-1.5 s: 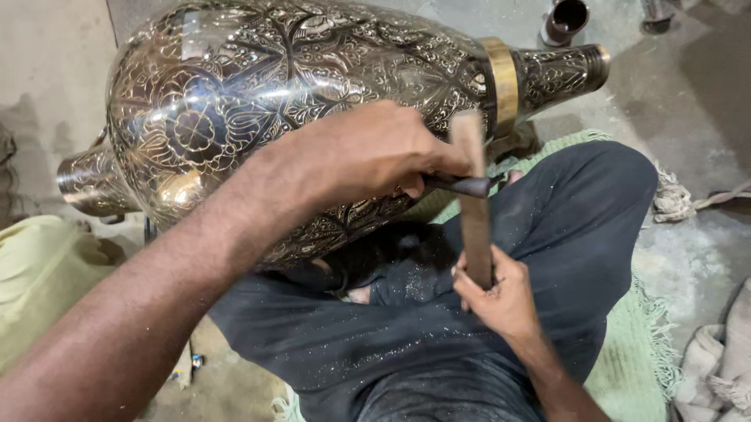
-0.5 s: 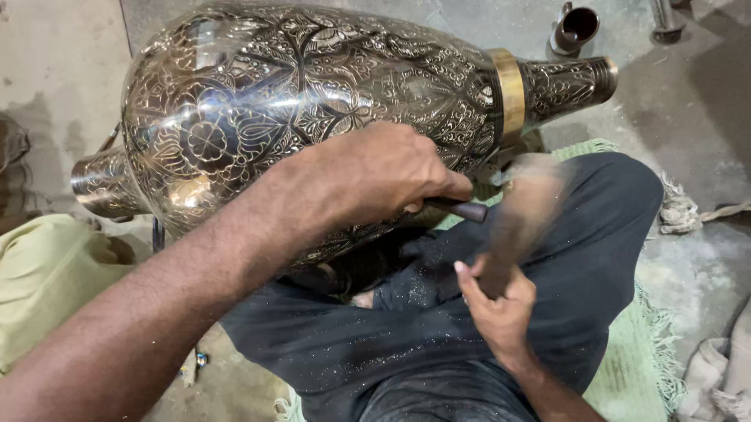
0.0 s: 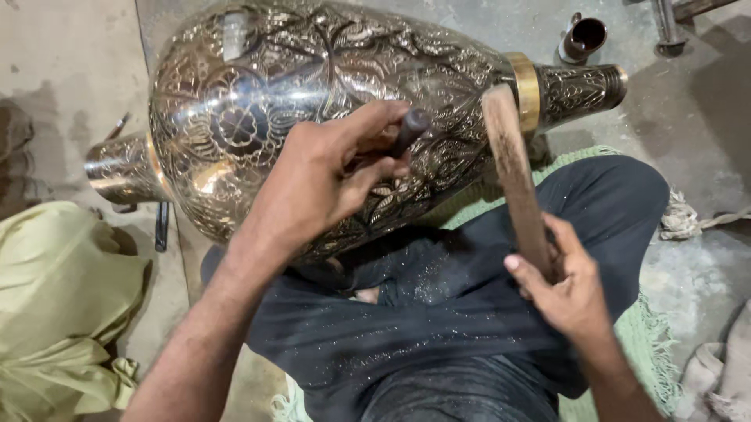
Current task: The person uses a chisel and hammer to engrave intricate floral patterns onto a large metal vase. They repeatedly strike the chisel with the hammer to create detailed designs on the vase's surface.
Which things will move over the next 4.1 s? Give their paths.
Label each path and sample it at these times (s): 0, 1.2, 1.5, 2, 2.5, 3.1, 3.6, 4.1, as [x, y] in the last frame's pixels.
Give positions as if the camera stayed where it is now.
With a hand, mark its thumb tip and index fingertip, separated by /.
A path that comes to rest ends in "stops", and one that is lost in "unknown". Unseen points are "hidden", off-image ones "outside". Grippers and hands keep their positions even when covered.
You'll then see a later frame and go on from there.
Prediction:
dark metal chisel: [402, 136] [408, 136] [402, 139] [400, 139] [396, 149] [395, 138] [389, 138] [387, 138]
flat wooden mallet stick: [516, 183] [550, 113] [546, 140] [479, 132] [585, 121] [481, 121] [613, 118] [505, 141]
left hand: [396, 145]/[415, 110] [400, 161]/[407, 114] [400, 164]/[402, 118] [389, 160]/[398, 126] [389, 169]/[396, 131] [380, 165]/[392, 117] [372, 154]/[394, 122] [384, 159]/[386, 118]
right hand: [509, 259]/[529, 218] [546, 198]/[556, 192] [538, 198]/[550, 177] [549, 197]/[556, 184] [538, 205]/[552, 200] [541, 193]/[562, 182] [518, 184]/[536, 170] [530, 203]/[544, 190]

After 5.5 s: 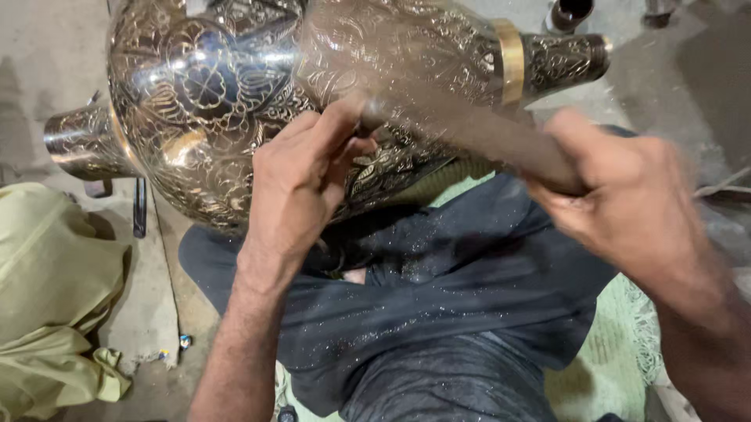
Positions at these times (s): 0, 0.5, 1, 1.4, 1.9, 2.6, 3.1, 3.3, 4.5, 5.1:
dark metal chisel: [368, 118] [365, 124] [360, 121] [350, 117] [342, 125] [349, 123] [342, 126] [340, 127] [440, 161] [438, 173]
flat wooden mallet stick: [452, 117] [457, 90] [453, 84] [562, 85] [529, 69] [416, 104] [404, 118] [476, 82] [482, 173] [546, 202]
left hand: [355, 139]/[375, 99] [367, 141]/[364, 100] [351, 140]/[361, 94] [351, 140]/[344, 104] [344, 141]/[341, 99] [351, 141]/[349, 104] [342, 142]/[336, 106] [348, 148]/[339, 123] [408, 141]/[452, 147] [405, 150]/[439, 154]
right hand: [506, 165]/[526, 147] [541, 164]/[559, 138] [530, 161]/[554, 140] [515, 178]/[528, 122] [548, 141]/[576, 118] [530, 147]/[530, 113] [537, 140]/[542, 113] [529, 142]/[538, 108] [473, 245]/[480, 233] [467, 234]/[480, 233]

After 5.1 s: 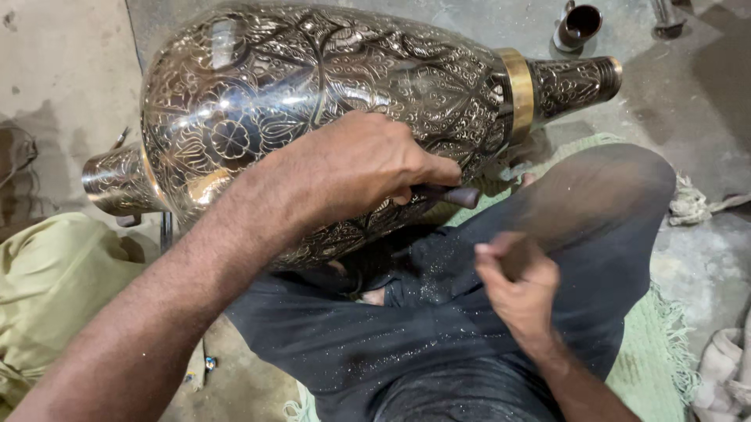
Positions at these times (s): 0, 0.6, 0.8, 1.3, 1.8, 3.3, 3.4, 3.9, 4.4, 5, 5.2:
dark metal chisel: [446, 193] [435, 185] [416, 115] [445, 142] [440, 140] [439, 145] [439, 139] [438, 148] [444, 144] [439, 146] [438, 147]
flat wooden mallet stick: [557, 217] [569, 219] [521, 190] [511, 169] [535, 143] [634, 156] [535, 171] [600, 157] [622, 177] [649, 159] [641, 160]
left hand: [413, 172]/[446, 175] [396, 163]/[438, 169] [395, 142]/[425, 114] [422, 153]/[436, 134] [422, 153]/[435, 124] [416, 158]/[434, 135] [418, 157]/[428, 138] [419, 160]/[437, 137] [419, 162]/[432, 140] [417, 158]/[437, 134] [415, 155]/[438, 136]
right hand: [479, 250]/[492, 249] [475, 250]/[489, 253] [491, 258]/[508, 246] [518, 247]/[535, 219] [533, 222]/[553, 200] [531, 211]/[557, 207] [522, 216]/[544, 206] [529, 213]/[551, 205] [526, 231]/[542, 219] [522, 216]/[541, 225] [517, 217]/[547, 211]

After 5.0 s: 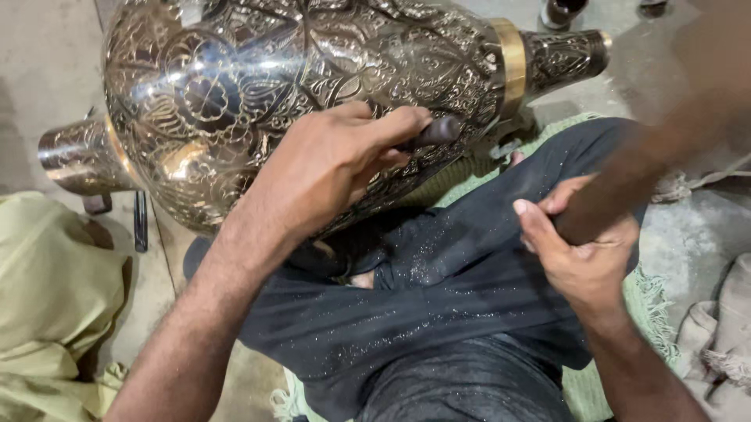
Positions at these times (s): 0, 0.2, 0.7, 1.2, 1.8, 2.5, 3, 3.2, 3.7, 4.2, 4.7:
dark metal chisel: [427, 134] [426, 135] [429, 135] [428, 131] [421, 129] [416, 131] [417, 124] [413, 126] [403, 128] [400, 128] [290, 163]
flat wooden mallet stick: [651, 147] [645, 147] [508, 158] [536, 129] [491, 132] [506, 125] [497, 126] [492, 131] [507, 115] [484, 113] [484, 107]
left hand: [403, 148]/[425, 121] [401, 144]/[426, 122] [404, 150]/[423, 125] [405, 148]/[421, 121] [401, 147]/[411, 121] [394, 148]/[409, 117] [383, 142]/[412, 112] [388, 148]/[404, 115] [388, 152]/[401, 113] [388, 152]/[391, 112] [329, 152]/[295, 140]
right hand: [515, 208]/[535, 218] [511, 209]/[542, 203] [509, 213]/[534, 199] [518, 203]/[541, 200] [502, 196]/[528, 182] [518, 200]/[537, 201] [519, 191]/[539, 186] [519, 195]/[543, 181] [530, 194]/[551, 179] [533, 180]/[557, 169] [516, 197]/[535, 143]

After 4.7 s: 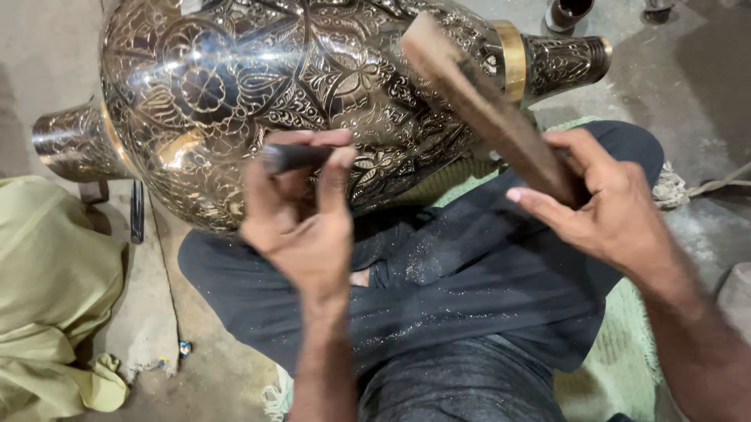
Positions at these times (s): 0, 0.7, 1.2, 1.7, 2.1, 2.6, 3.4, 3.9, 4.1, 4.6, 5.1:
dark metal chisel: [302, 156] [321, 163] [333, 167] [203, 253] [103, 319] [125, 319] [314, 118] [332, 119] stops
flat wooden mallet stick: [490, 111] [411, 174] [302, 277] [389, 181] [494, 102] [750, 116] [488, 149] [478, 137] [516, 100] [473, 127] [487, 117]
left hand: [340, 147]/[308, 133] [366, 162]/[347, 150] [366, 155]/[349, 145] [357, 162]/[341, 147] [137, 294]/[101, 312] [159, 313]/[128, 308] [295, 148]/[325, 94] [293, 138]/[335, 103] [300, 143]/[335, 98] [299, 150]/[333, 106] [293, 138]/[331, 97]
right hand: [518, 201]/[539, 149] [550, 184]/[549, 151] [541, 193]/[539, 162] [527, 174]/[539, 143] [577, 158]/[577, 114] [638, 171]/[647, 162] [500, 233]/[513, 198] [518, 215]/[532, 180] [524, 184]/[542, 161] [509, 182]/[527, 157] [501, 180]/[518, 161]

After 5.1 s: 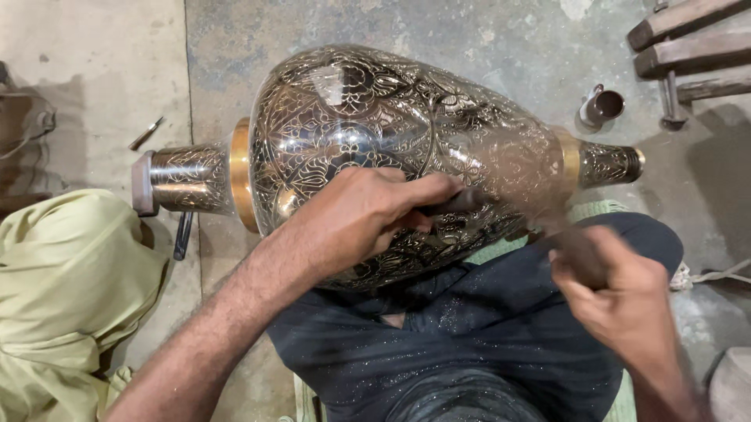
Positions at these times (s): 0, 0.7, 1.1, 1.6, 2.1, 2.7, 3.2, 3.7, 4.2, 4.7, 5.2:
flat wooden mallet stick: [546, 211] [589, 210] [555, 209] [648, 202] [521, 205] [665, 212] [520, 206] [546, 194] [583, 203] [664, 220] [660, 231]
left hand: [413, 210]/[456, 193] [410, 220]/[459, 194] [417, 225]/[453, 200] [413, 226]/[453, 197] [413, 220]/[455, 197] [413, 220]/[452, 198] [411, 221]/[453, 203] [416, 215]/[457, 196] [420, 219]/[452, 200] [417, 216]/[448, 197] [405, 215]/[447, 191]
right hand: [552, 259]/[565, 247] [556, 255]/[569, 249] [548, 252]/[562, 247] [547, 259]/[559, 254] [548, 253]/[557, 250] [541, 262]/[556, 246] [532, 259]/[544, 248] [539, 254]/[552, 246] [541, 243]/[560, 241] [544, 246]/[564, 241] [546, 239]/[564, 242]

